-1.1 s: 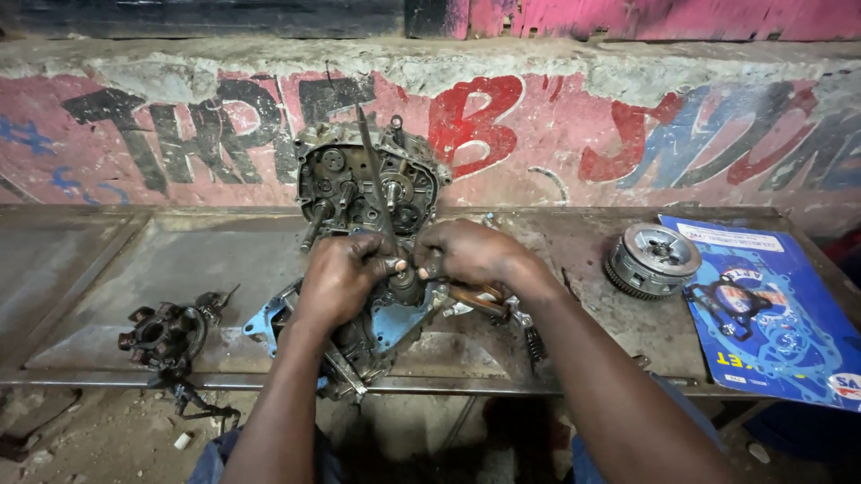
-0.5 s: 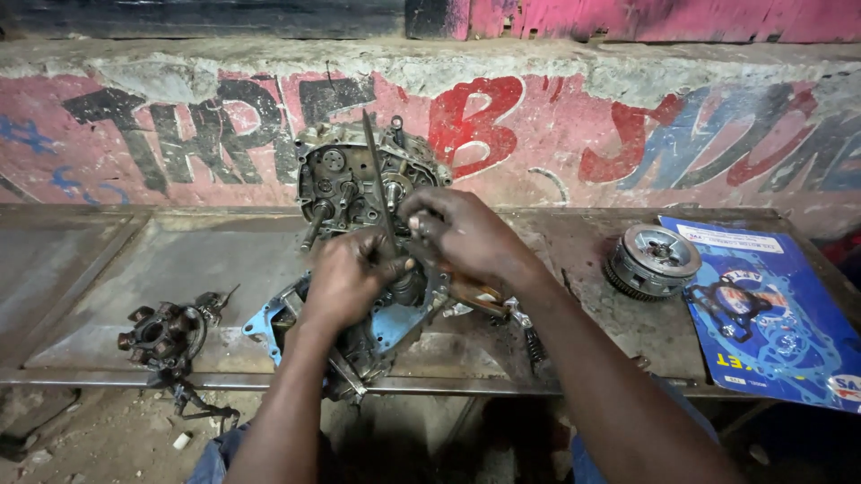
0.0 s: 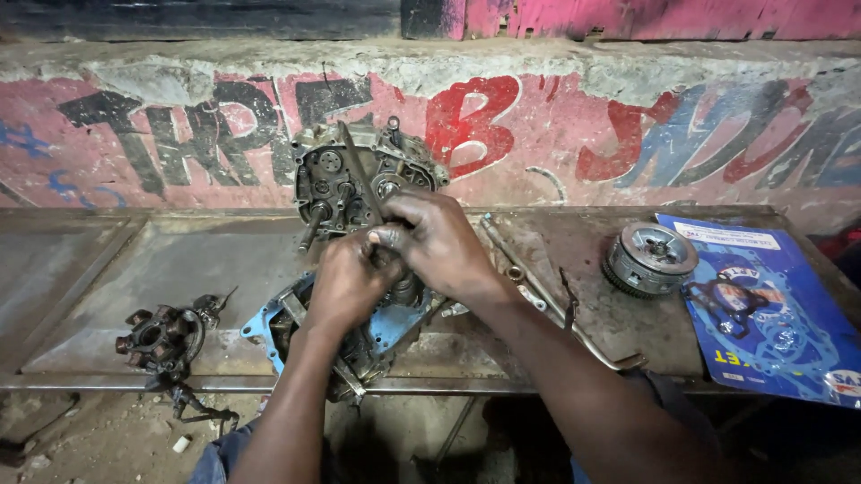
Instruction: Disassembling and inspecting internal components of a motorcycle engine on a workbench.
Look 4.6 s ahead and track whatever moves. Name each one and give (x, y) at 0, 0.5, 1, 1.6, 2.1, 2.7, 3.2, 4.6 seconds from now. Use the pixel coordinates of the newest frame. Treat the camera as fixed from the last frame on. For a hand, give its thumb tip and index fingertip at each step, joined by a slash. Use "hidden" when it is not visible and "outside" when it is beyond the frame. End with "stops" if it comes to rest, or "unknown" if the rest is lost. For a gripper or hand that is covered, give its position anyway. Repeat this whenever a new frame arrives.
long thin metal file tool: (369, 192) (374, 188) (375, 184) (377, 180) (371, 186) (379, 187) (383, 178) (375, 179)
left hand: (409, 269)/(390, 269) (406, 269)/(397, 273) (395, 281)/(390, 278) (405, 278)/(389, 278) (397, 272)/(392, 264) (391, 282)/(390, 277) (408, 270)/(398, 270) (395, 263)/(397, 245)
right hand: (374, 235)/(381, 230) (378, 226)/(387, 236) (380, 228)/(370, 218) (375, 226)/(381, 220) (375, 231)/(381, 234) (387, 225)/(374, 207) (382, 217)/(376, 204) (398, 226)/(382, 190)

